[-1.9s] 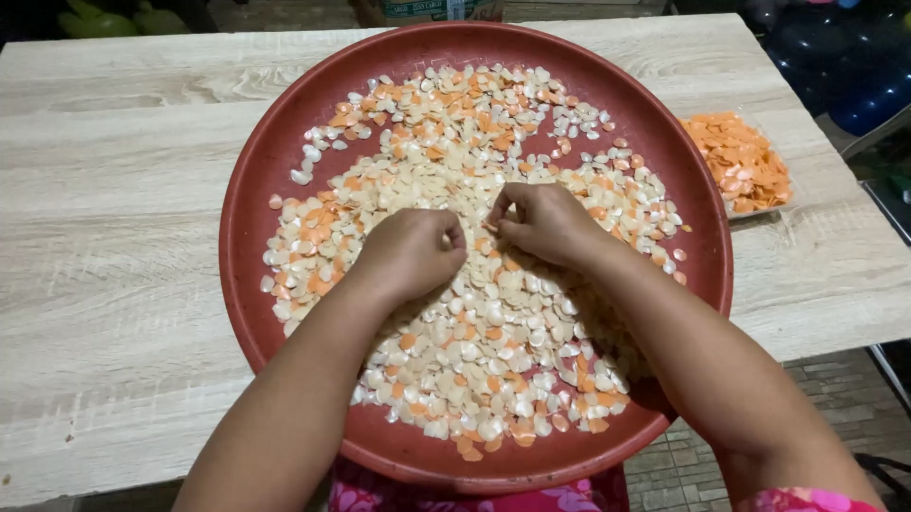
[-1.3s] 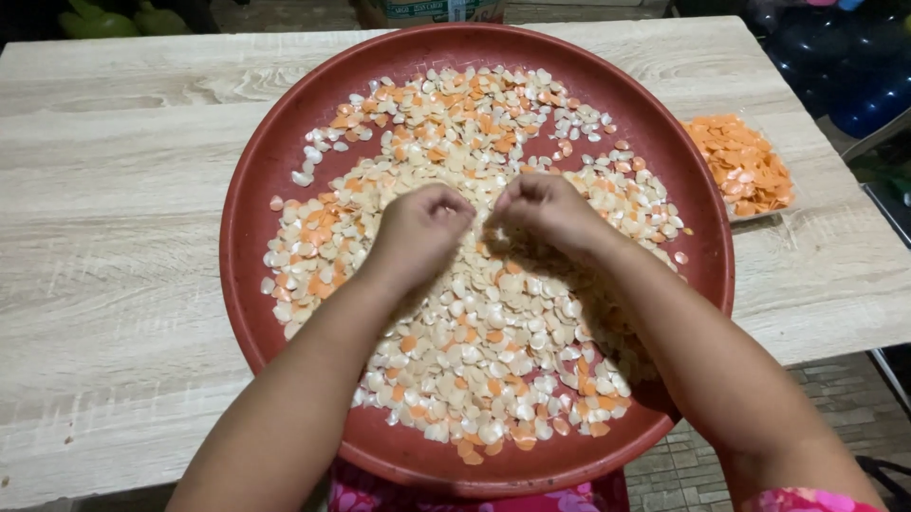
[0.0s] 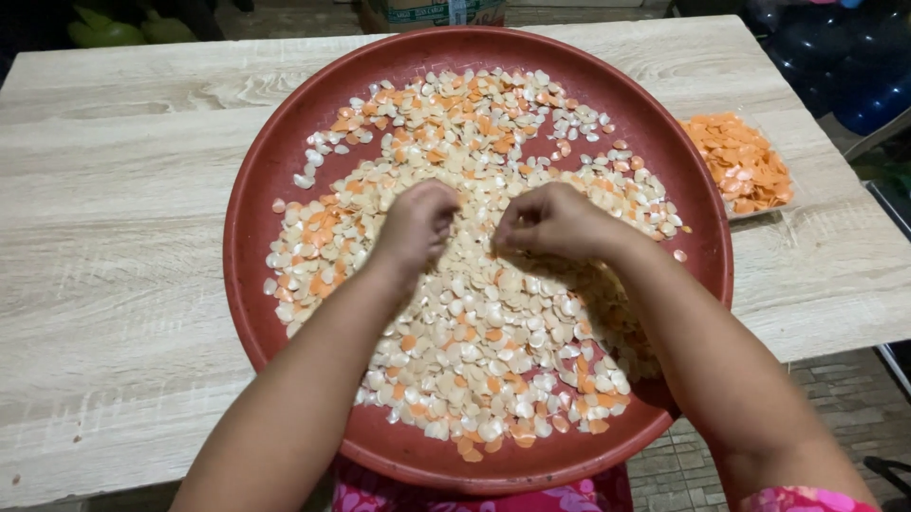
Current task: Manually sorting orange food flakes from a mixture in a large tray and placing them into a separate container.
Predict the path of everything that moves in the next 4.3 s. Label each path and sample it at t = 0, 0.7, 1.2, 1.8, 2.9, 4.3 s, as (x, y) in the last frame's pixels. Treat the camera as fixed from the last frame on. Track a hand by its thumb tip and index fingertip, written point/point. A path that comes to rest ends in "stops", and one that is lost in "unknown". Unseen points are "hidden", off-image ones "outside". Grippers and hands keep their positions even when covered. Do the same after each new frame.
left hand: (453, 204)/(456, 210) (491, 258)/(496, 254) (499, 266)/(497, 262) (450, 191)/(462, 206) (487, 270)/(486, 267) (473, 203)/(471, 223)
right hand: (504, 251)/(499, 248) (559, 183)/(555, 189) (514, 263)/(513, 255) (508, 242)/(516, 239) (548, 254)/(549, 240) (540, 223)/(543, 214)

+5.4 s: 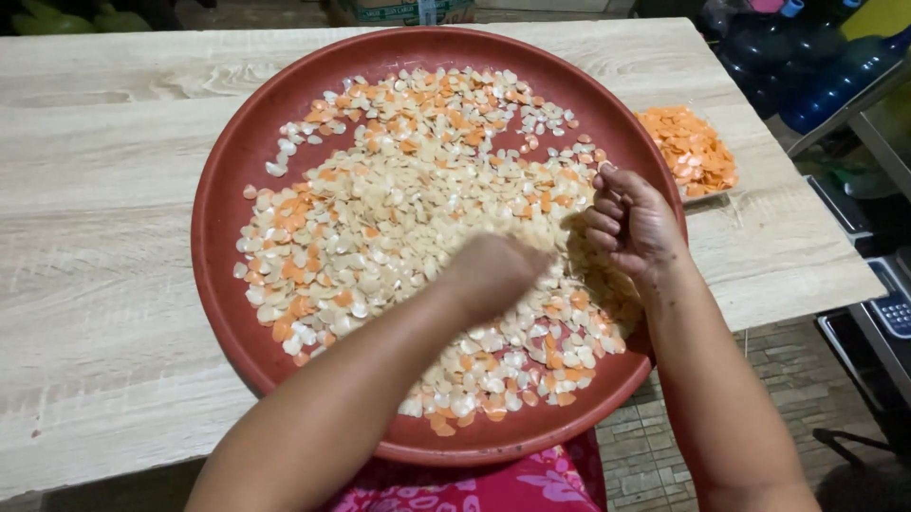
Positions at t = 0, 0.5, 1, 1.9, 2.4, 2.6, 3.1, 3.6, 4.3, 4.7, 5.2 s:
handful of orange flakes: hidden hidden hidden (377, 185) hidden hidden hidden hidden hidden (457, 234) (461, 230)
left hand: (518, 268)/(522, 254) (404, 180)/(408, 173) (447, 182)/(451, 173) (378, 137)/(390, 158) (423, 190)/(420, 198) (424, 191)/(417, 203) (385, 152)/(387, 166) (439, 180)/(450, 186) (432, 171)/(442, 154) (436, 165)/(455, 157) (423, 161)/(459, 140)
right hand: (604, 170)/(597, 184) (574, 166)/(572, 177) (457, 193)/(453, 180) (470, 197)/(462, 193) (462, 211)/(458, 196) (466, 220)/(461, 206) (464, 221)/(462, 212) (510, 146)/(505, 159) (476, 199)/(475, 201) (449, 194)/(441, 208) (462, 175)/(437, 214)

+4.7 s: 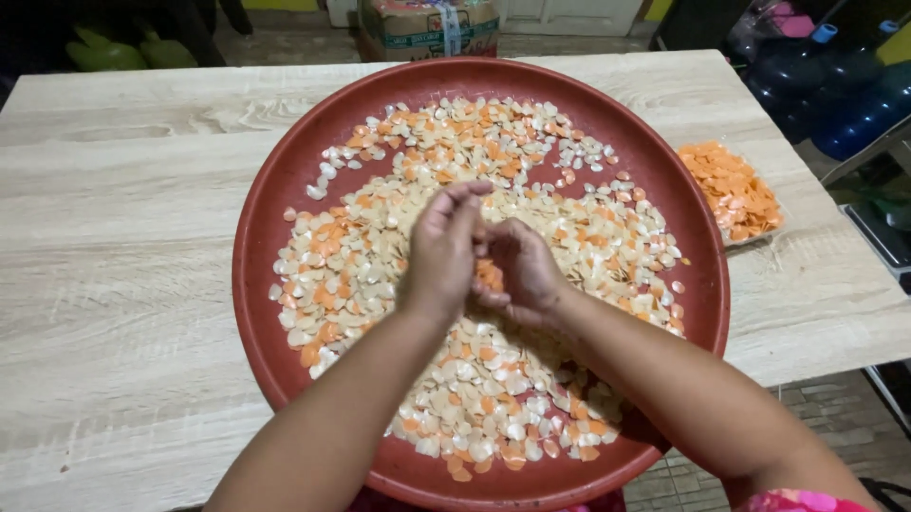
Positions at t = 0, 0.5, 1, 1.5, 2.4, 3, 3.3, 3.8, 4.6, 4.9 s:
handful of orange flakes: (488, 274) (492, 267) (766, 137) (780, 158) hidden hidden hidden hidden hidden hidden
left hand: (473, 207)/(493, 199) (460, 204)/(497, 182) (442, 207)/(486, 177) (443, 209)/(485, 182) (438, 202)/(472, 180) (404, 174)/(429, 159) (487, 263)/(486, 242) (417, 240)/(422, 227) (424, 245)/(433, 236) (426, 221)/(424, 211)
right hand: (483, 233)/(474, 246) (498, 212)/(469, 249) (814, 110)/(786, 110) (850, 118)/(798, 126) (579, 203)/(595, 195) (484, 204)/(490, 202) (513, 262)/(510, 246) (557, 279)/(548, 263) (507, 281)/(497, 267) (489, 250)/(484, 235)

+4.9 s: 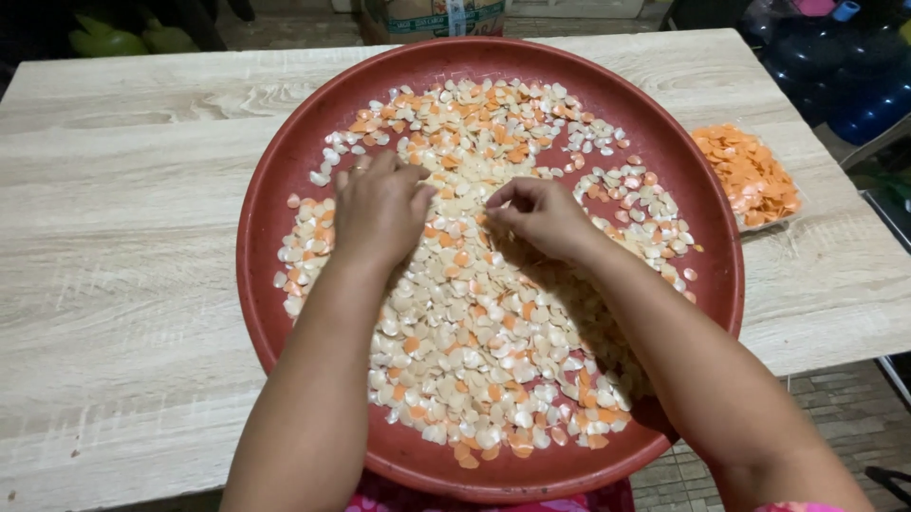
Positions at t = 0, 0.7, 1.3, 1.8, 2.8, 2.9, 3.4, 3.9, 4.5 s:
left hand: (431, 197)/(429, 187) (425, 174)/(425, 175) (431, 218)/(438, 213) (430, 230)/(432, 230) (444, 247)/(436, 252) (444, 247)/(437, 253) (457, 220)/(436, 230) (456, 191)/(454, 198) (460, 277)/(461, 269)
right hand: (495, 227)/(490, 212) (509, 200)/(507, 195) (504, 224)/(497, 224) (472, 265)/(468, 252) (500, 258)/(497, 247) (498, 268)/(497, 254) (512, 265)/(515, 257) (530, 212)/(522, 212) (560, 190)/(551, 184)

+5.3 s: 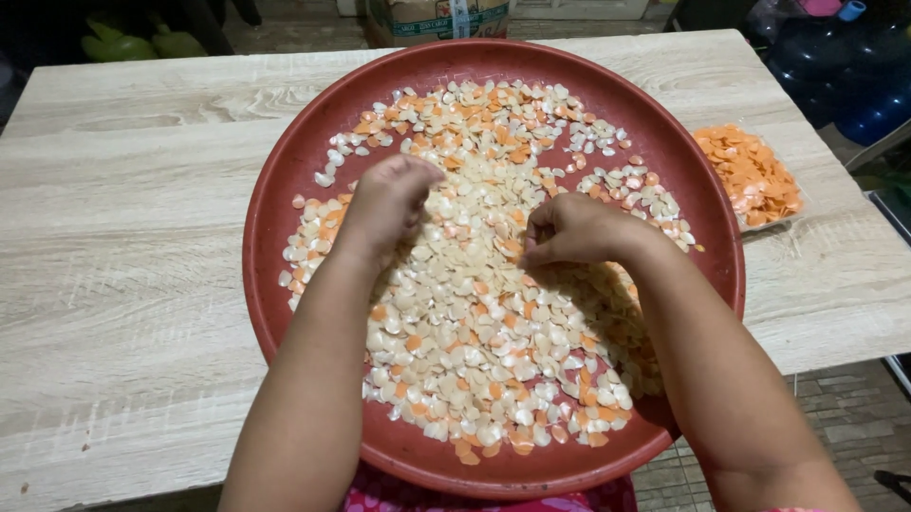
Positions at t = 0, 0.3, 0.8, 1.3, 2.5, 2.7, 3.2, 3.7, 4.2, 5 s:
handful of orange flakes: hidden hidden hidden hidden hidden hidden (384, 211) (385, 211) (397, 213) (416, 216)
left hand: (438, 176)/(440, 174) (456, 247)/(449, 239) (430, 183)/(422, 192) (449, 185)/(452, 187) (424, 218)/(427, 213) (425, 227)/(427, 225) (390, 160)/(391, 176) (397, 149)/(413, 170) (406, 152)/(426, 173) (419, 175)/(433, 177)
right hand: (525, 268)/(538, 258) (525, 258)/(532, 245) (515, 259)/(521, 254) (550, 167)/(548, 178) (516, 240)/(515, 227) (518, 235)/(520, 233) (491, 225)/(482, 217) (469, 255)/(466, 248) (465, 251)/(464, 248) (525, 210)/(530, 201)

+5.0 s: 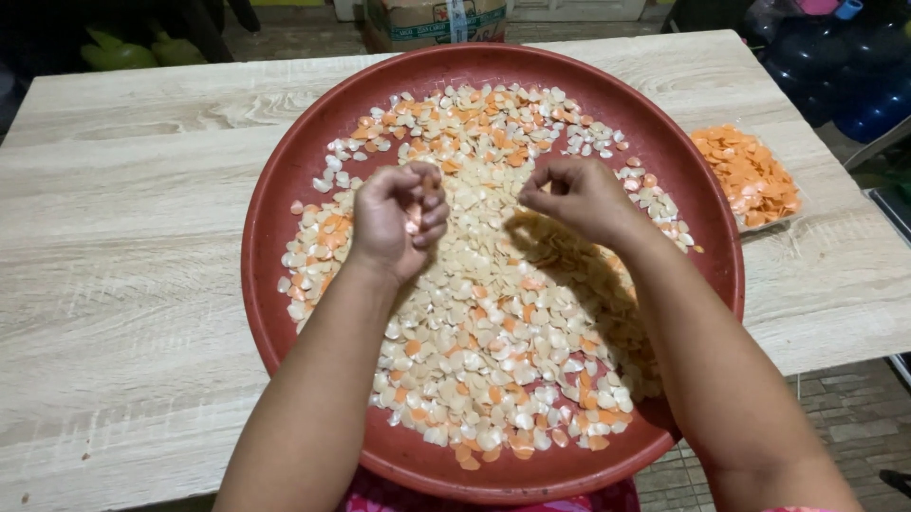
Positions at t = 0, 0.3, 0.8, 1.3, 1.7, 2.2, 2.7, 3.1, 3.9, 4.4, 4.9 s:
left hand: (415, 177)/(430, 179) (468, 262)/(485, 257) (477, 305)/(477, 299) (444, 190)/(438, 187) (410, 166)/(429, 174) (452, 199)/(451, 194) (448, 204)/(438, 208) (437, 201)/(431, 207) (415, 169)/(420, 179) (402, 156)/(425, 176) (503, 238)/(507, 233)
right hand: (523, 210)/(527, 202) (523, 253)/(519, 244) (534, 309)/(532, 284) (586, 188)/(596, 173) (522, 223)/(525, 213) (561, 166)/(562, 163) (530, 224)/(535, 216) (521, 223)/(528, 215) (545, 188)/(551, 194) (527, 218)/(531, 218) (522, 200)/(515, 209)

